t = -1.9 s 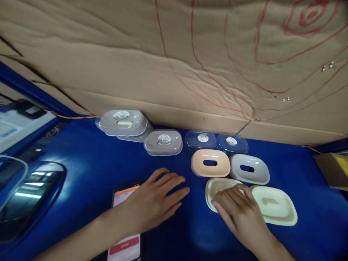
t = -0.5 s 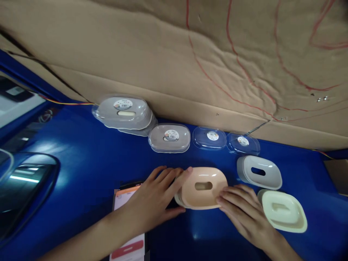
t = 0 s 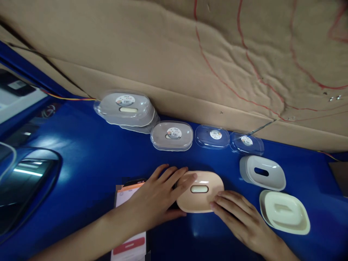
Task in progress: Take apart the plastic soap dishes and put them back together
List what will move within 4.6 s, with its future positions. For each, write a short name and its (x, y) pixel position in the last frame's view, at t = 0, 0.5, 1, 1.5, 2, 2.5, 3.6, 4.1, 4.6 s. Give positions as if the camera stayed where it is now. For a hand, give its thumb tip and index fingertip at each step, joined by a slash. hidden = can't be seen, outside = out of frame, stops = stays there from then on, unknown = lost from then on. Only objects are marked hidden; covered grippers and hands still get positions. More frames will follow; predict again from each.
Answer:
peach slotted soap dish insert: (200, 191) (194, 194) (193, 202) (196, 192) (196, 192) (197, 192) (215, 144) stops
cream soap dish base: (200, 192) (195, 194) (193, 200) (194, 192) (195, 192) (195, 192) (214, 146) stops
clear soap dish lid with sticker: (213, 136) (213, 136) (216, 164) (197, 191) (197, 191) (198, 191) (216, 142) stops
cream soap dish base: (285, 212) (285, 212) (285, 212) (285, 212) (285, 212) (285, 212) (285, 212) (303, 221) (222, 205)
left hand: (183, 208)/(195, 178) (172, 204)/(192, 184) (168, 207)/(190, 179) (178, 199)/(188, 167) (177, 200)/(186, 172) (181, 215)/(186, 170) (174, 171)/(176, 160) (171, 165)/(173, 147) (177, 196)/(195, 187)
right hand: (228, 213)/(210, 206) (217, 163)/(218, 143) (219, 179)/(224, 161) (211, 209)/(207, 187) (208, 211)/(205, 189) (206, 216)/(208, 181) (214, 191)/(207, 174) (257, 184)/(257, 193) (244, 219)/(237, 211)

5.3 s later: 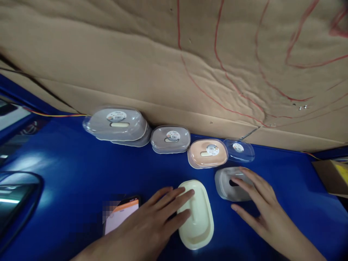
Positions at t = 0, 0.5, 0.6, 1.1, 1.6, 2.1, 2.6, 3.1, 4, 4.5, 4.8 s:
gray slotted soap dish insert: (235, 184) (228, 189) (230, 190) (198, 213) (193, 212) (194, 213) (197, 221) (198, 230) (197, 226) stops
cream soap dish base: (195, 214) (188, 205) (188, 207) (192, 211) (194, 210) (194, 212) (197, 219) (196, 227) (195, 223) stops
clear soap dish lid with sticker: (239, 150) (239, 150) (239, 150) (239, 150) (239, 150) (243, 170) (213, 222) (198, 229) (197, 225) stops
left hand: (162, 227)/(190, 216) (173, 216)/(188, 190) (175, 220)/(189, 188) (176, 245)/(194, 188) (171, 229)/(192, 193) (176, 237)/(193, 195) (179, 247)/(193, 190) (181, 255)/(197, 199) (183, 245)/(197, 197) (180, 248)/(197, 194) (179, 246)/(198, 197)
right hand: (236, 205)/(231, 181) (234, 207)/(231, 182) (235, 208)/(234, 184) (212, 230)/(202, 201) (211, 242)/(207, 192) (235, 176)/(244, 160) (221, 238)/(209, 212) (206, 258)/(188, 232) (206, 251)/(185, 231) (205, 250)/(182, 231) (200, 249)/(179, 235)

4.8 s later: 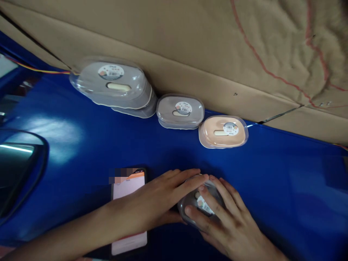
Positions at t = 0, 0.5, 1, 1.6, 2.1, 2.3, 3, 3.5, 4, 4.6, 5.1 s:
gray slotted soap dish insert: (202, 204) (203, 202) (204, 198) (206, 199) (205, 199) (206, 202) (266, 148) (268, 135) stops
cream soap dish base: (200, 200) (201, 198) (202, 195) (204, 197) (204, 197) (204, 200) (264, 150) (265, 136) stops
clear soap dish lid with sticker: (203, 204) (204, 202) (205, 198) (206, 199) (206, 198) (207, 201) (269, 147) (271, 132) stops
gray slotted soap dish insert: (181, 112) (181, 112) (181, 112) (181, 112) (181, 112) (181, 112) (181, 112) (169, 129) (194, 180) (199, 197) (197, 178)
clear soap dish lid with sticker: (181, 111) (181, 111) (181, 111) (181, 111) (181, 111) (181, 111) (181, 111) (170, 127) (195, 181) (201, 198) (198, 177)
cream soap dish base: (180, 115) (180, 115) (180, 115) (180, 115) (180, 115) (180, 115) (180, 115) (168, 131) (192, 180) (198, 196) (195, 179)
left hand: (183, 216)/(208, 178) (183, 216)/(205, 177) (182, 212)/(204, 180) (186, 211)/(205, 182) (188, 216)/(202, 182) (192, 223)/(203, 187) (174, 157)/(182, 135) (167, 149)/(170, 129) (180, 192)/(191, 185) (180, 205)/(203, 187) (188, 197)/(194, 165)
right hand: (203, 221)/(185, 211) (200, 217)/(189, 207) (206, 217)/(197, 206) (206, 226)/(199, 204) (209, 226)/(210, 184) (210, 230)/(207, 187) (269, 168)/(270, 152) (249, 169)/(247, 169) (220, 178)/(216, 159) (223, 170)/(217, 152) (208, 203)/(217, 162)

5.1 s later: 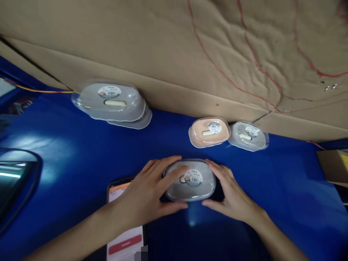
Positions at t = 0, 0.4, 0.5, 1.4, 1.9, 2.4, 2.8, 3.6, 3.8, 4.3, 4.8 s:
peach slotted soap dish insert: (210, 132) (210, 132) (210, 132) (210, 132) (210, 132) (210, 132) (210, 132) (210, 132) (210, 132) (210, 132) (212, 142)
cream soap dish base: (209, 134) (209, 134) (209, 134) (209, 134) (209, 134) (209, 134) (209, 134) (209, 134) (209, 134) (209, 134) (211, 144)
clear soap dish lid with sticker: (210, 130) (210, 130) (210, 130) (210, 130) (210, 130) (210, 130) (210, 130) (210, 130) (210, 130) (210, 130) (213, 141)
gray slotted soap dish insert: (190, 181) (189, 182) (189, 183) (191, 189) (194, 189) (194, 185) (193, 183) (178, 168) (179, 166) (172, 161) (172, 161)
clear soap dish lid with sticker: (190, 179) (173, 153) (170, 151) (165, 133) stops
cream soap dish base: (188, 181) (189, 181) (189, 183) (191, 189) (193, 189) (193, 185) (196, 192) (224, 197) (223, 196) (192, 203) (181, 205)
left hand: (182, 200)/(186, 168) (171, 169)/(168, 145) (169, 166)/(167, 143) (182, 215)/(191, 179) (182, 218)/(192, 169) (183, 208)/(188, 166) (182, 203)/(187, 167) (170, 183)/(176, 163) (173, 182)/(175, 160) (185, 221)/(193, 179) (177, 187)/(183, 161)
right hand: (202, 205)/(207, 164) (204, 198)/(206, 166) (205, 200)/(203, 172) (209, 205)/(203, 183) (210, 213)/(213, 174) (215, 203)/(216, 168) (219, 186)/(216, 166) (238, 172)/(236, 163) (237, 178)/(239, 163) (224, 179)/(219, 167) (218, 164)/(218, 151)

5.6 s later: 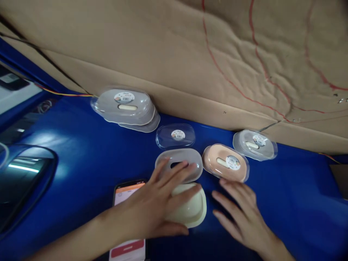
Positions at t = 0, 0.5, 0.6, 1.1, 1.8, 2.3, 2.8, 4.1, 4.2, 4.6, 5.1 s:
peach slotted soap dish insert: (226, 162) (231, 169) (235, 173) (205, 224) (199, 226) (203, 217) (209, 222) (225, 167) stops
cream soap dish base: (223, 164) (229, 172) (232, 177) (202, 225) (196, 225) (200, 217) (207, 221) (204, 233) (204, 231) (234, 207) (232, 203)
clear soap dish lid with sticker: (227, 162) (235, 167) (241, 170) (227, 220) (214, 139) stops
left hand: (185, 224)/(199, 186) (188, 224)/(202, 196) (189, 228)/(201, 188) outside/(197, 181) outside/(202, 193) outside/(197, 187) outside/(199, 188) outside/(207, 219) outside/(209, 218) (181, 234)/(206, 210) (180, 230)/(203, 210)
right hand: (219, 207)/(213, 193) (235, 186)/(248, 168) (239, 194)/(251, 172) (254, 246)/(236, 196) (231, 184)/(230, 177) outside/(217, 197) outside/(215, 204) outside/(219, 211) outside/(211, 221) (247, 231)/(233, 205) (254, 175)/(267, 154)

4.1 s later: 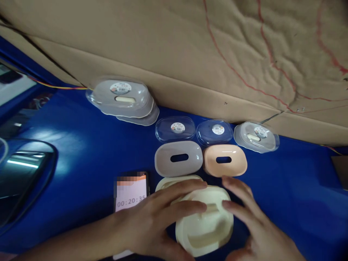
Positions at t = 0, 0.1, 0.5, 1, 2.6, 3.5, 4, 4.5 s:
cream soap dish base: (204, 220) (204, 219) (234, 197) (233, 192) stops
gray slotted soap dish insert: (256, 137) (256, 137) (256, 137) (256, 137) (245, 235) (216, 203) (208, 204) (207, 208)
cream soap dish base: (254, 138) (254, 138) (254, 138) (254, 138) (240, 249) (211, 203) (207, 202) (207, 203)
clear soap dish lid with sticker: (258, 135) (258, 135) (258, 135) (258, 135) (246, 235) (219, 200) (270, 142) (251, 139)
left hand: outside/(208, 208) outside/(210, 207) (182, 223)/(206, 200) (181, 220)/(204, 200) (183, 211)/(198, 182) (195, 235)/(187, 166) (187, 231)/(189, 171) (189, 236)/(193, 176)
right hand: (225, 255)/(220, 201) (216, 251)/(211, 210) (246, 220)/(233, 195) (255, 166)/(268, 145) outside/(242, 214) (235, 248)/(235, 184) (269, 157)/(285, 144) (259, 155)/(275, 145)

